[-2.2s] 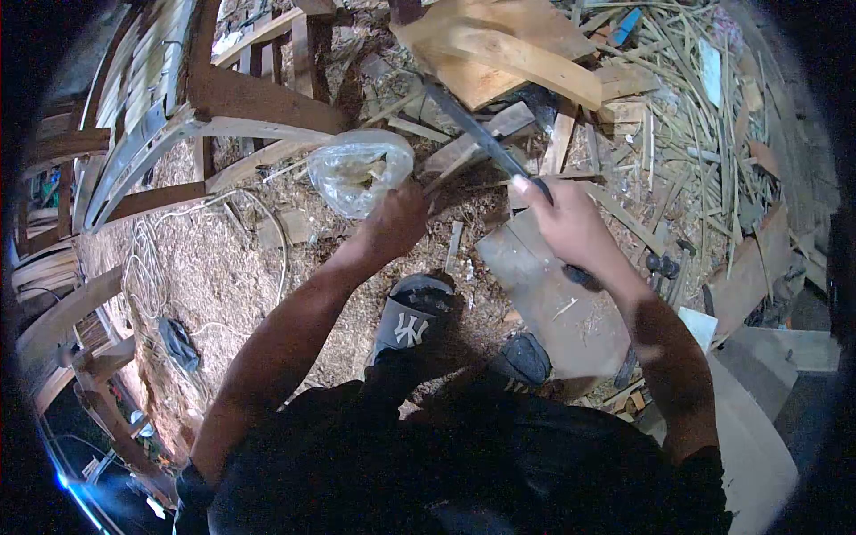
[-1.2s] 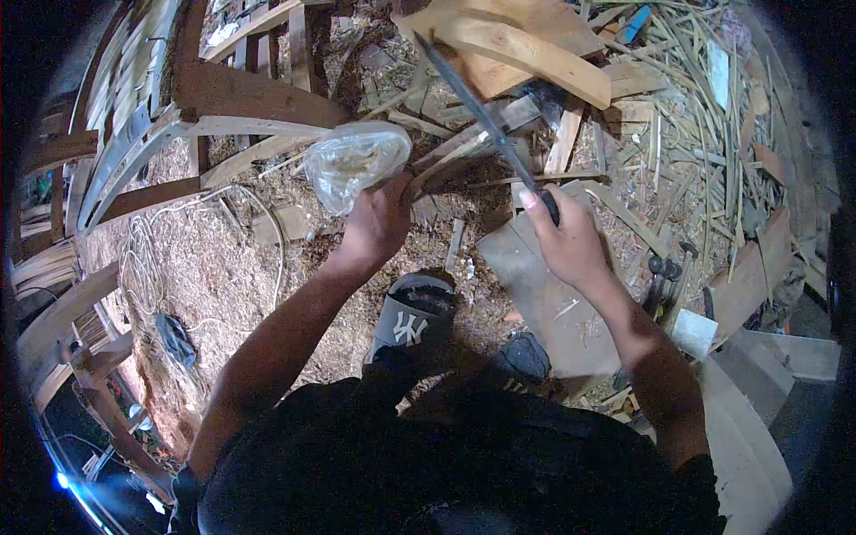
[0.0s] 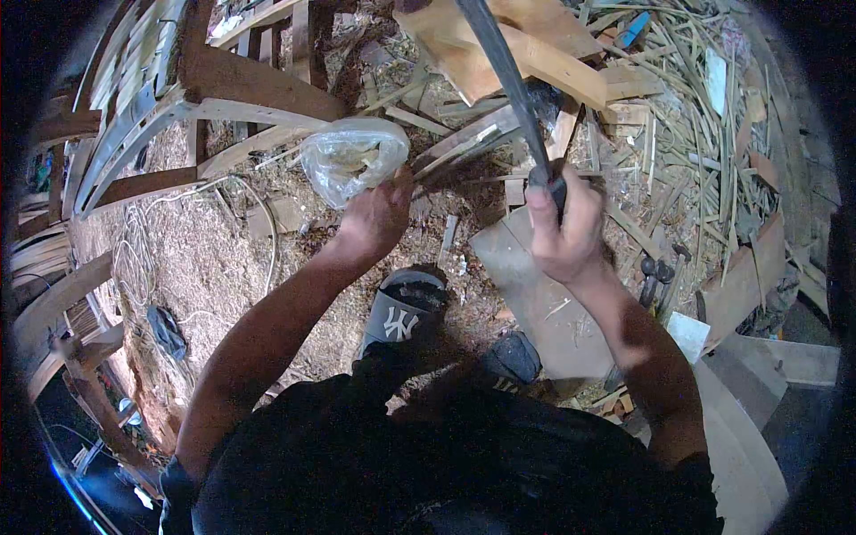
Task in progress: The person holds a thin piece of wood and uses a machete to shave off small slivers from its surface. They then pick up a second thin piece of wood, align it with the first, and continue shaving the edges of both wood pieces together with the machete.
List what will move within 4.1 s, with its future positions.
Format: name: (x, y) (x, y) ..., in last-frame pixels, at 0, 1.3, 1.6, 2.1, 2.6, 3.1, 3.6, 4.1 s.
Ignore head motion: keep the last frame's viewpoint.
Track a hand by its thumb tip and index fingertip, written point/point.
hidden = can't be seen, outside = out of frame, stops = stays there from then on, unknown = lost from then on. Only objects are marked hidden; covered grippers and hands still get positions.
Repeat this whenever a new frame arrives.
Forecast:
machete with black handle: (522, 107) (484, 143) (548, 85) (522, 94) (484, 129) (486, 139) stops
right hand: (519, 183)/(533, 178) (502, 186)/(517, 200) (545, 152)/(545, 150) (527, 141)/(534, 162) (504, 168)/(529, 196) (504, 180)/(520, 196) (500, 180)/(521, 197) (498, 180)/(514, 199)

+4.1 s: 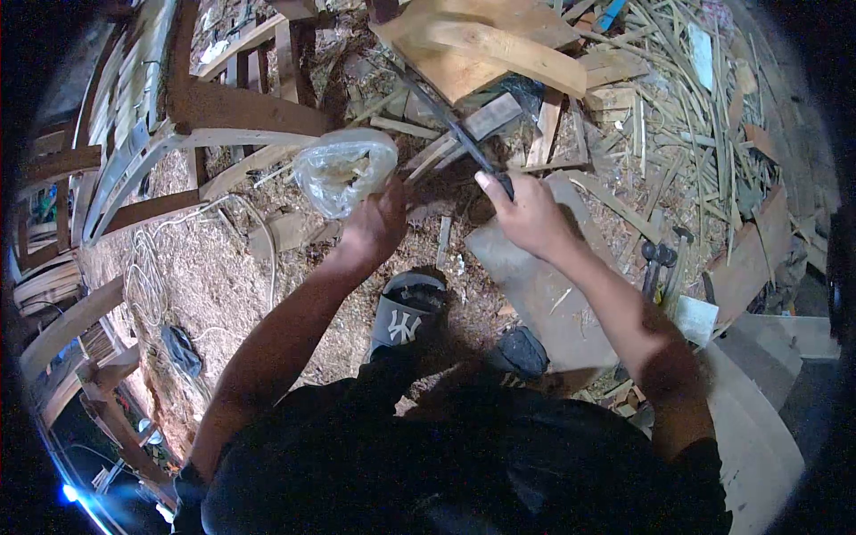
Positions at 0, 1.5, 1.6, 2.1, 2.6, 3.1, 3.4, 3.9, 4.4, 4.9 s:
machete with black handle: (461, 136) (455, 136) (457, 135) (457, 142) (603, 139) (662, 197) stops
thin wooden strip: (439, 155) (433, 155) (433, 154) (431, 155) (440, 162) (550, 202) (585, 225) (566, 231) (547, 216) (545, 197)
left hand: (392, 208)/(393, 179) (392, 202)/(392, 171) (395, 197)/(393, 169) (390, 198)/(391, 167) (415, 189)/(411, 172) (534, 214)/(529, 193) (544, 225)/(535, 206) (507, 194)/(503, 204) (466, 179)/(458, 167) (483, 184)/(479, 179)
right hand: (482, 177)/(501, 195) (476, 175)/(489, 192) (479, 168)/(498, 190) (480, 179)/(503, 196) (603, 187)/(606, 203) (632, 236)/(648, 225) (629, 236)/(617, 232) (632, 249)/(617, 247) (617, 242)/(609, 239) (639, 234)/(630, 227)

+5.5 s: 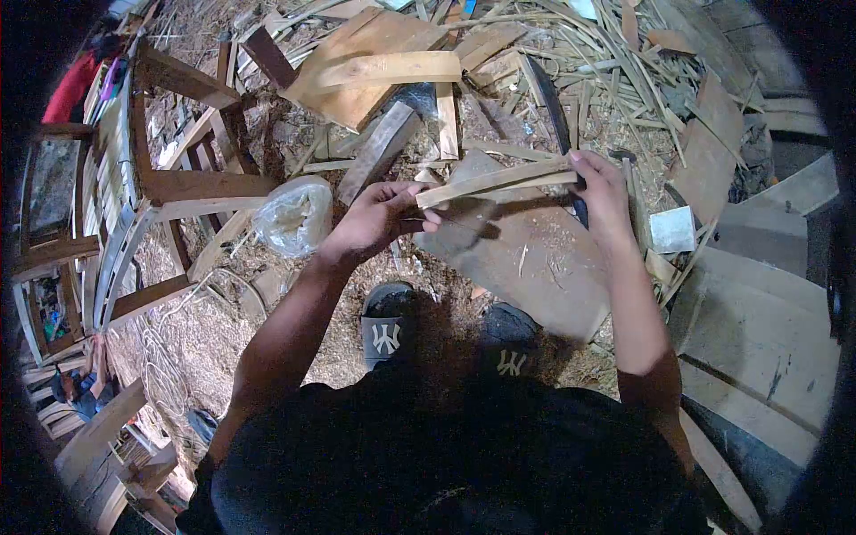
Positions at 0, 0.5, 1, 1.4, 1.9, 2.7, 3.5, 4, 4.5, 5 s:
thin wooden strip: (511, 185) (499, 188) (495, 192) (492, 195) (490, 188) (489, 182) (493, 191) (498, 187) (497, 187) (495, 177)
left hand: (416, 183)/(438, 192) (415, 169)/(444, 189) (418, 175)/(442, 185) (414, 174)/(435, 185) (410, 169)/(432, 176) (405, 170)/(421, 168) (404, 159)/(427, 185) (421, 182)/(428, 184) (410, 168)/(420, 178) (415, 169)/(426, 176)
right hand: (573, 150)/(564, 149) (575, 157)/(562, 158) (574, 164)/(557, 164) (566, 172)/(556, 170) (568, 165)/(556, 165) (568, 168)/(561, 164) (571, 172)/(564, 169) (571, 169)/(564, 166) (571, 170)/(562, 172) (668, 184)/(649, 184)

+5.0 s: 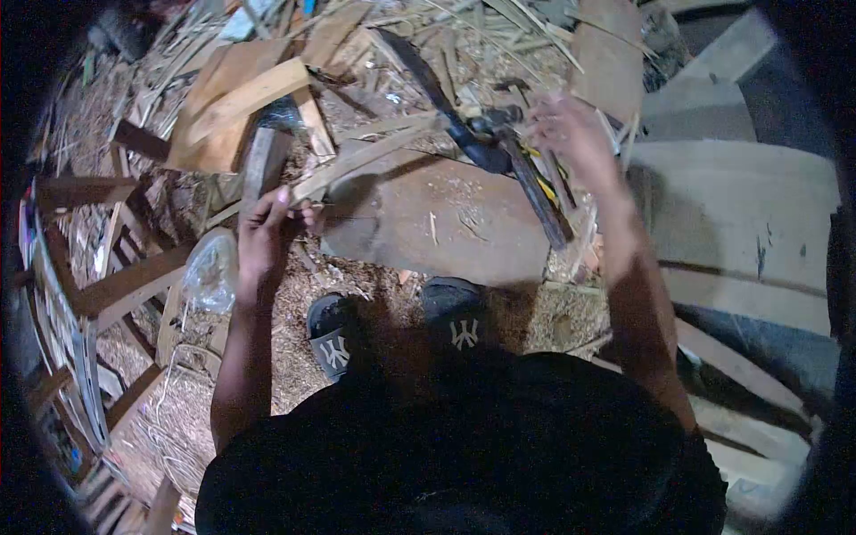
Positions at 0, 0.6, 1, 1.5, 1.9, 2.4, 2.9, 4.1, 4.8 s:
thin wooden strip: (361, 156) (363, 145) (362, 145) (383, 184) (378, 190) (377, 193) (376, 194) (373, 199) (378, 201)
thin wooden strip: (364, 160) (365, 149) (364, 149) (382, 180) (376, 185) (376, 188) stops
thin pale wooden strip: (629, 144) (631, 141) (617, 91) (371, 176) (362, 174) (370, 181) (367, 182) stops
left hand: (283, 188)/(297, 190) (286, 176)/(299, 176) (283, 180)/(295, 180) (308, 195)/(323, 201) (276, 181)/(315, 195) (299, 189)/(325, 190) (313, 205)/(315, 194) (310, 201)/(313, 199) (322, 221)/(319, 204)
right hand: (552, 92)/(534, 101) (613, 179)/(619, 178) (631, 159)/(626, 152) (466, 166)/(458, 158) (445, 155)/(440, 149) (455, 169)/(449, 163) (450, 174)/(450, 167) (443, 182)/(436, 160) (438, 190)/(436, 166)

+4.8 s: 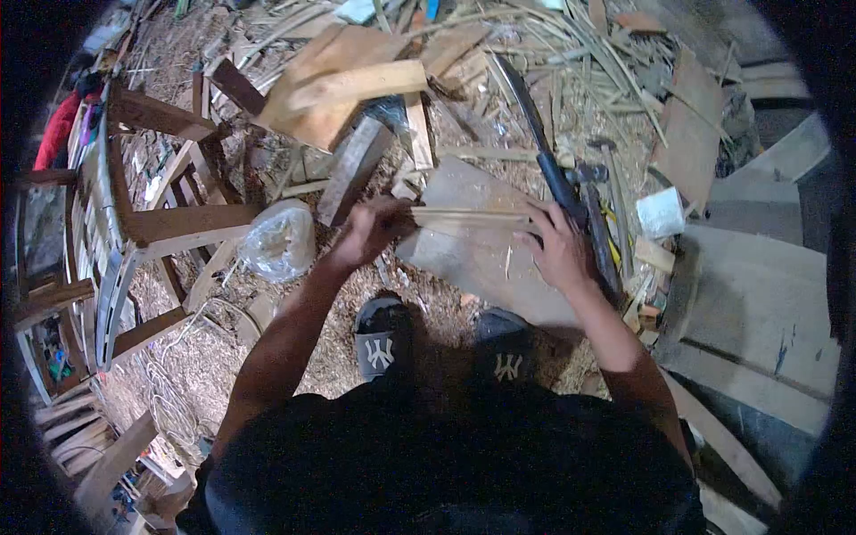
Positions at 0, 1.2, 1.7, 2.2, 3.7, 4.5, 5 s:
thin wooden strip: (468, 223) (465, 211) (464, 206) (464, 202) (460, 213) stops
thin wooden strip: (468, 217) (466, 205) (466, 197) (467, 193) (457, 202) stops
thin pale wooden strip: (468, 210) (465, 199) (467, 190) (468, 185) (454, 182) (460, 182) (462, 181)
left hand: (409, 226)/(410, 209) (392, 213)/(396, 190) (402, 210)/(403, 183) (395, 199)/(391, 165) (362, 206)/(380, 183) (384, 191)/(392, 184) (383, 191)/(389, 184)
right hand: (525, 229)/(529, 206) (528, 218)/(537, 194) (534, 214)/(541, 192) (535, 210)/(543, 189) (525, 225)/(524, 213) (525, 224)/(525, 200) (525, 223)/(522, 205)

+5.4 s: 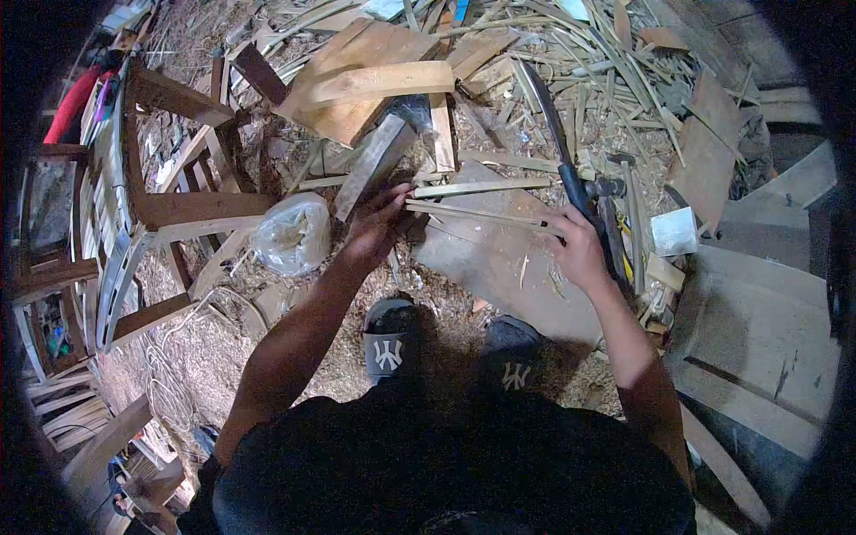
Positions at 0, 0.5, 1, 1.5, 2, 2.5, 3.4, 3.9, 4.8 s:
thin pale wooden strip: (481, 186) (484, 187) (490, 187) (490, 187) (490, 187) (476, 190) (467, 210) (470, 212) (478, 214)
left hand: (398, 194)/(410, 184) (402, 196)/(411, 186) (417, 211)/(413, 199) (416, 225)/(420, 203) (407, 221)/(418, 205) (404, 226)/(417, 206) (414, 220)/(413, 197) stops
right hand: (544, 234)/(542, 215) (543, 233)/(545, 215) (543, 234)/(544, 216) (542, 235)/(545, 219) (542, 225)/(542, 205) (535, 200)/(528, 188) (514, 217)/(516, 207) (517, 225)/(518, 209) (533, 236)/(536, 213)

